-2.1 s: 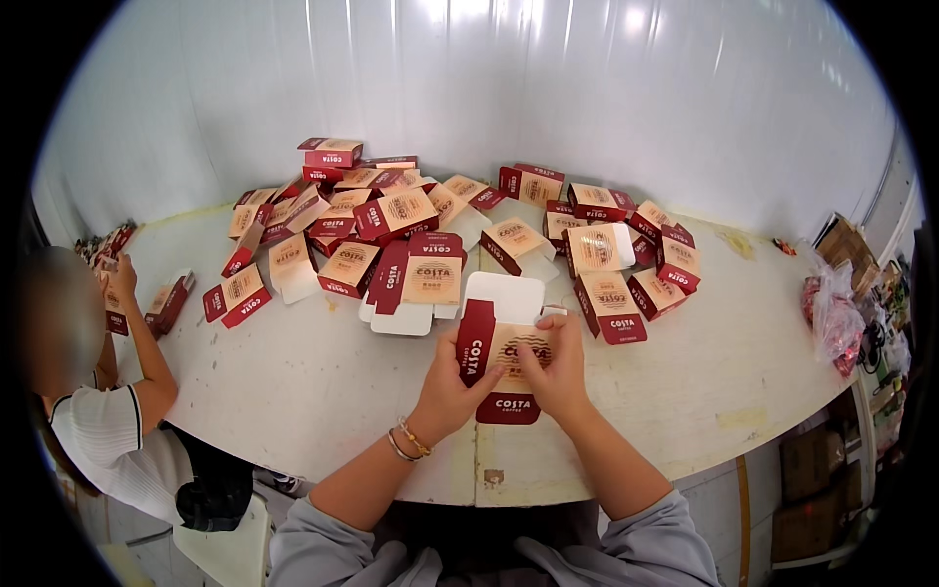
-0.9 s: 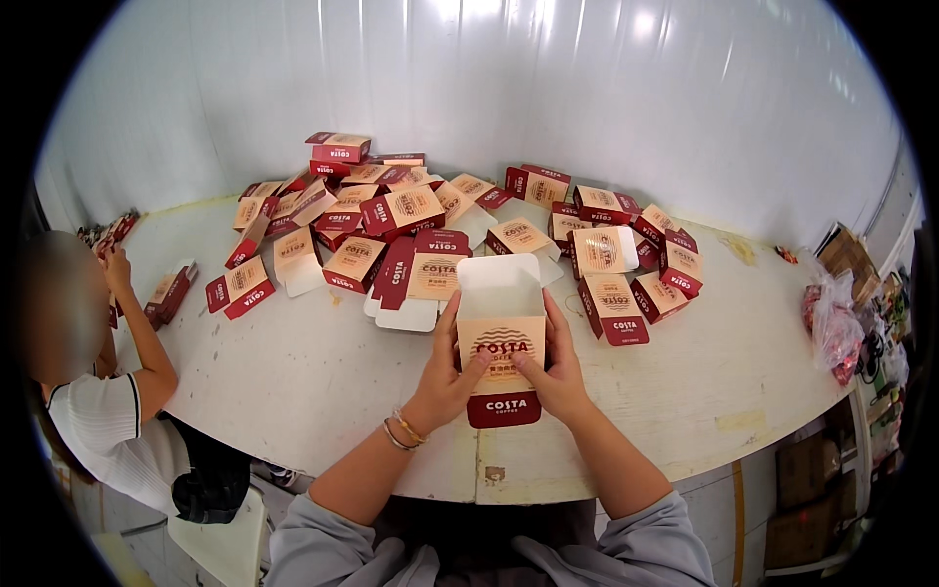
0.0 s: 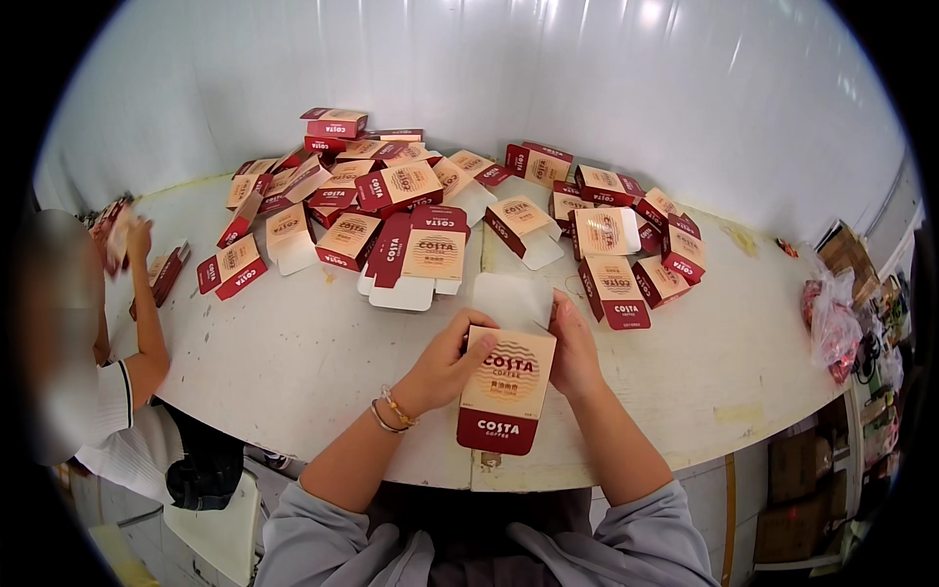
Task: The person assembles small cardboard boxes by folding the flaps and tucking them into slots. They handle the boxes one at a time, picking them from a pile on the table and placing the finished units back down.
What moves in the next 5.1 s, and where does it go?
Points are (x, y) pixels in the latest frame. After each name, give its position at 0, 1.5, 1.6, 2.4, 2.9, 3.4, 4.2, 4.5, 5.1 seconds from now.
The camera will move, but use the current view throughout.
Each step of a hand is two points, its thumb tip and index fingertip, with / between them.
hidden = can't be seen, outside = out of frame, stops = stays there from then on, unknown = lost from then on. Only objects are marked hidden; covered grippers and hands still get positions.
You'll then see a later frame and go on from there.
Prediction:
red and tan Costa box: (506, 374) (499, 383) (500, 383) (497, 382) (491, 366) (629, 263) stops
red and tan Costa box: (428, 251) (428, 251) (428, 251) (428, 251) (428, 251) (423, 252) (491, 347) (502, 361) (489, 335)
left hand: (489, 338)/(492, 330) (496, 356)/(486, 306) (496, 356)/(487, 306) (493, 347)/(491, 314) (474, 322)/(476, 309) (431, 304)/(422, 279) (446, 320)/(462, 307) (479, 341)/(480, 285) (479, 329)/(491, 315)
right hand: (558, 300)/(535, 284) (524, 340)/(509, 320) (523, 341)/(508, 321) (515, 355)/(504, 327) (517, 348)/(508, 316) (572, 289)/(569, 281) (491, 387)/(513, 291) (506, 422)/(491, 319) (518, 326)/(542, 288)

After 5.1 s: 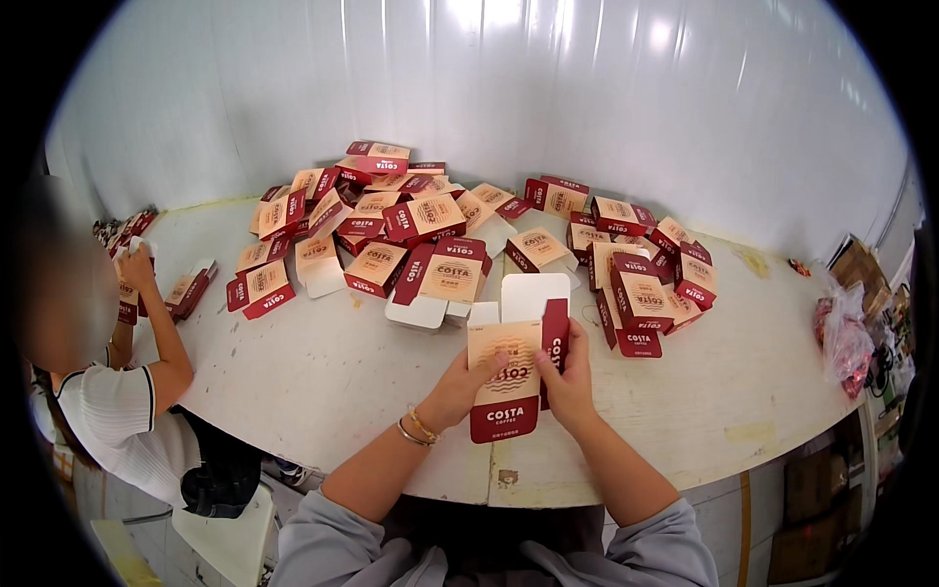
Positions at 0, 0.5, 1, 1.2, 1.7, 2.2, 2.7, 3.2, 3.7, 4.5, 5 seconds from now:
red and tan Costa box: (511, 360) (509, 360) (514, 383) (515, 405) (510, 404) (524, 350) (525, 365) (518, 396) stops
left hand: (501, 353)/(513, 341) (506, 362)/(517, 345) (520, 395)/(535, 359) (524, 390)/(530, 344) (516, 374)/(508, 333) (493, 342)/(473, 315) (503, 361)/(479, 305) (503, 368)/(495, 358) (514, 374)/(507, 355) (515, 377)/(508, 325) (510, 374)/(504, 330)
right hand: (537, 351)/(561, 316) (526, 362)/(562, 309) (531, 364)/(548, 345) (523, 374)/(539, 358) (526, 382)/(540, 355) (544, 345)/(536, 335) (540, 355)/(562, 304) (530, 366)/(546, 361) (576, 336)/(560, 346) (548, 367)/(535, 341) (553, 350)/(541, 339)

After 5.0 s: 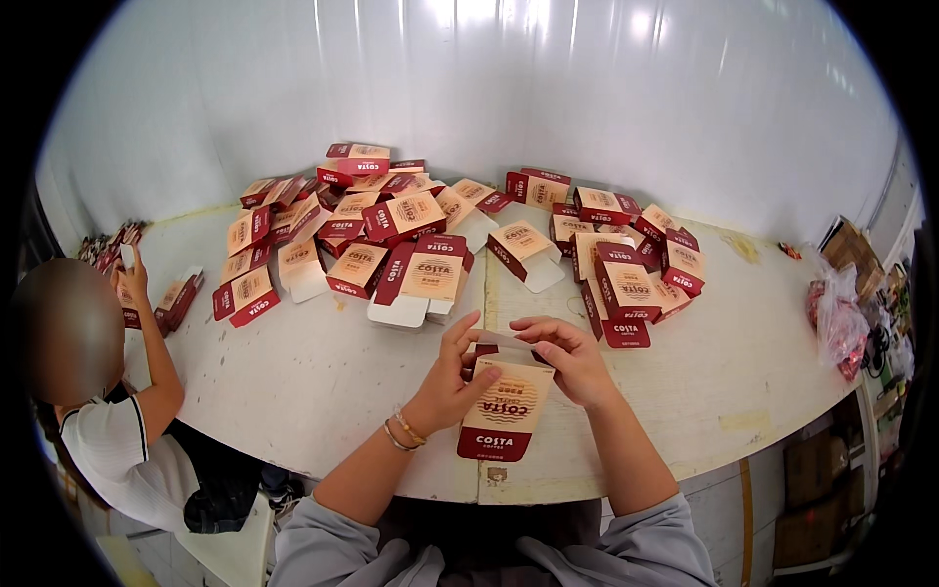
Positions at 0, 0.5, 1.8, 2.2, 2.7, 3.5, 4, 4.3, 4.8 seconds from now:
red and tan Costa box: (503, 399) (501, 401) (490, 400) (490, 401) (490, 403) (633, 226) stops
red and tan Costa box: (427, 273) (427, 273) (427, 273) (427, 273) (427, 273) (423, 276) (432, 322) (486, 336) (490, 352)
left hand: (493, 371)/(484, 326) (482, 354)/(489, 343) (475, 345)/(475, 325) (472, 347)/(475, 333) (463, 340)/(479, 343) (420, 328)/(415, 310) (455, 339)/(450, 333) (481, 363)/(439, 324) (511, 403)/(443, 294)
right hand: (535, 344)/(523, 333) (514, 370)/(508, 347) (515, 357)/(505, 344) (512, 361)/(501, 348) (498, 392)/(494, 361) (556, 321)/(579, 293) (507, 358)/(533, 299) (524, 360)/(526, 337) (501, 379)/(510, 331)

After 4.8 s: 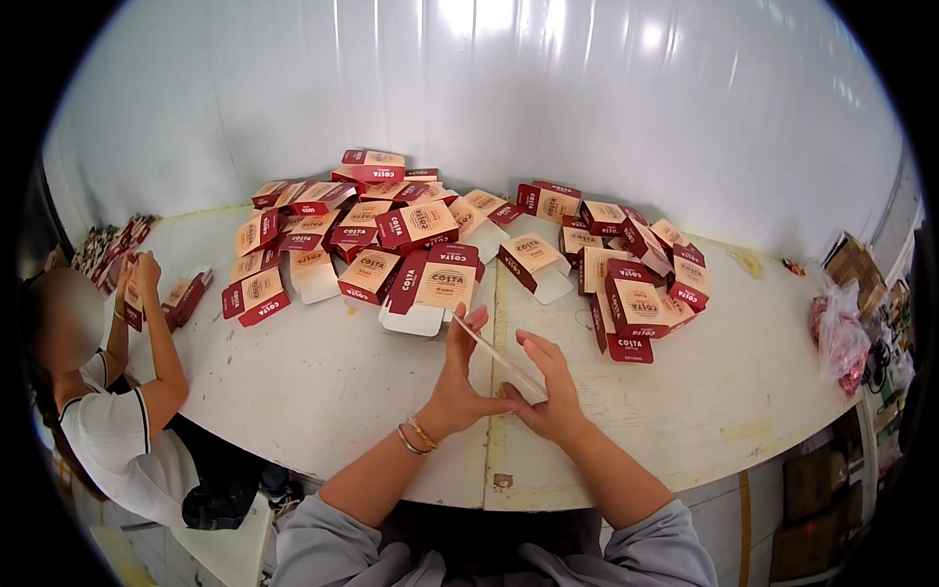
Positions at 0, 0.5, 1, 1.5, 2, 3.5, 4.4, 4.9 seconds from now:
red and tan Costa box: (502, 361) (507, 384) (514, 372) (510, 360) (506, 389) (506, 400) (505, 407) (503, 410)
left hand: (521, 411)/(457, 302) (512, 441)/(521, 348) (494, 367)/(491, 347) (490, 352)/(453, 299) (491, 364)/(489, 345) (496, 364)/(494, 346) (487, 362)/(496, 351) (474, 348)/(488, 354)
right hand: (511, 388)/(524, 341) (497, 439)/(491, 374) (535, 361)/(575, 305) (531, 356)/(541, 318) (519, 368)/(528, 351) (523, 370)/(517, 351) (521, 373)/(518, 362) (514, 387)/(510, 367)

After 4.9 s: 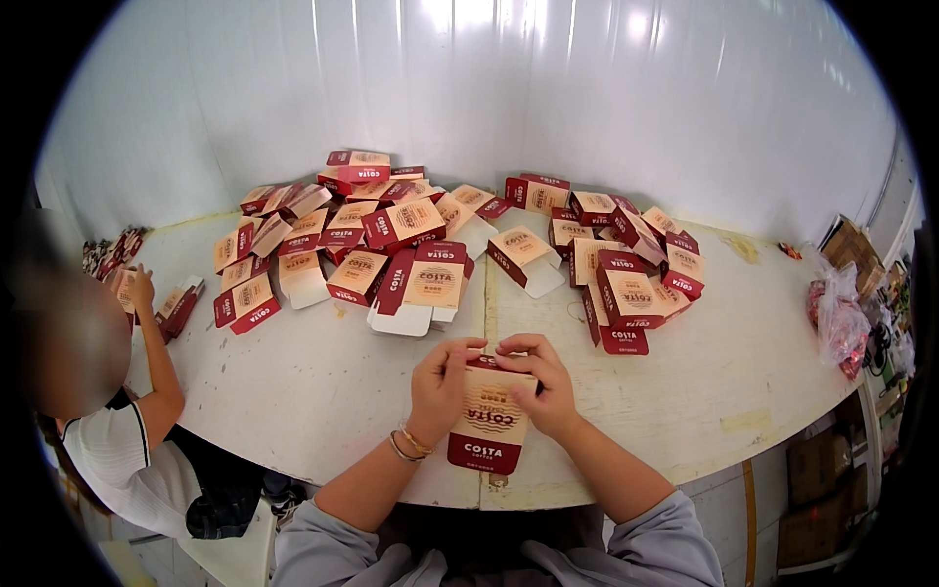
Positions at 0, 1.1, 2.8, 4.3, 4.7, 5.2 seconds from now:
red and tan Costa box: (493, 409) (611, 250) stops
red and tan Costa box: (428, 280) (427, 280) (489, 350) (502, 361) (501, 361) (507, 378)
left hand: (462, 348)/(477, 352) (422, 325)/(420, 312) (464, 339)/(425, 311) (501, 376)/(482, 329) (502, 384)/(481, 329) (474, 349)/(460, 336)
right hand: (505, 385)/(500, 365) (515, 363)/(527, 319) (517, 353)/(539, 314) (516, 372)/(535, 349) (519, 389)/(536, 358) (525, 364)/(532, 316)

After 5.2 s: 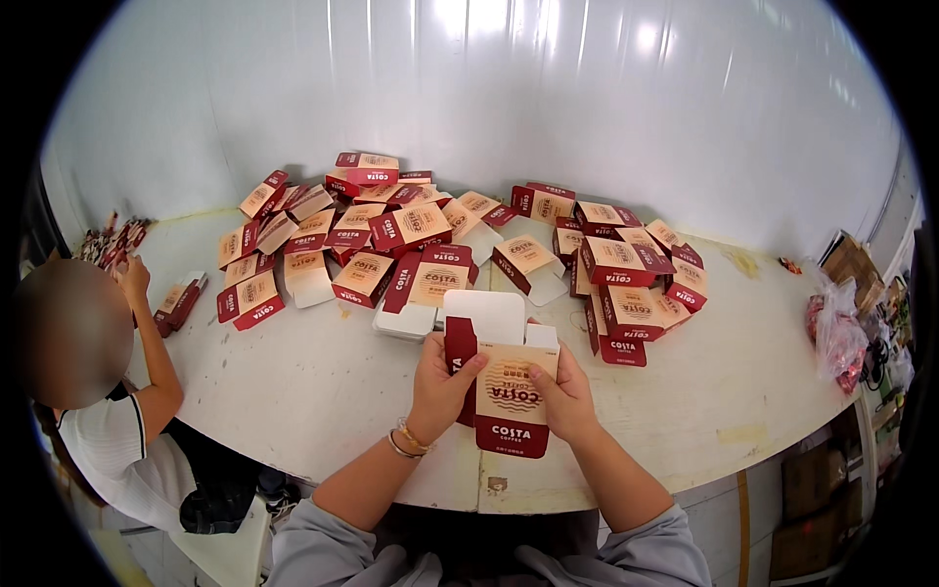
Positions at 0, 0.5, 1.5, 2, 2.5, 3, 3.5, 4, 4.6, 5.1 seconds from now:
red and tan Costa box: (509, 383) (506, 393) (509, 396) (507, 405) (502, 407) (501, 411) (507, 416) (509, 415) (504, 415) (493, 396)
left hand: (476, 354)/(463, 340) (485, 372)/(479, 342) (493, 368)/(497, 356) (494, 372)/(490, 351) (485, 366)/(488, 341) (482, 364)/(500, 360) (513, 400)/(505, 355) (513, 405)/(498, 339) (507, 394)/(503, 360) (470, 353)/(477, 344)
right hand: (527, 370)/(534, 323) (515, 374)/(524, 346) (527, 356)/(540, 327) (529, 364)/(536, 350) (520, 370)/(516, 355) (520, 366)/(522, 371) (522, 364)/(525, 364) (520, 367)/(519, 360) (516, 383)/(522, 380) (521, 369)/(517, 331)

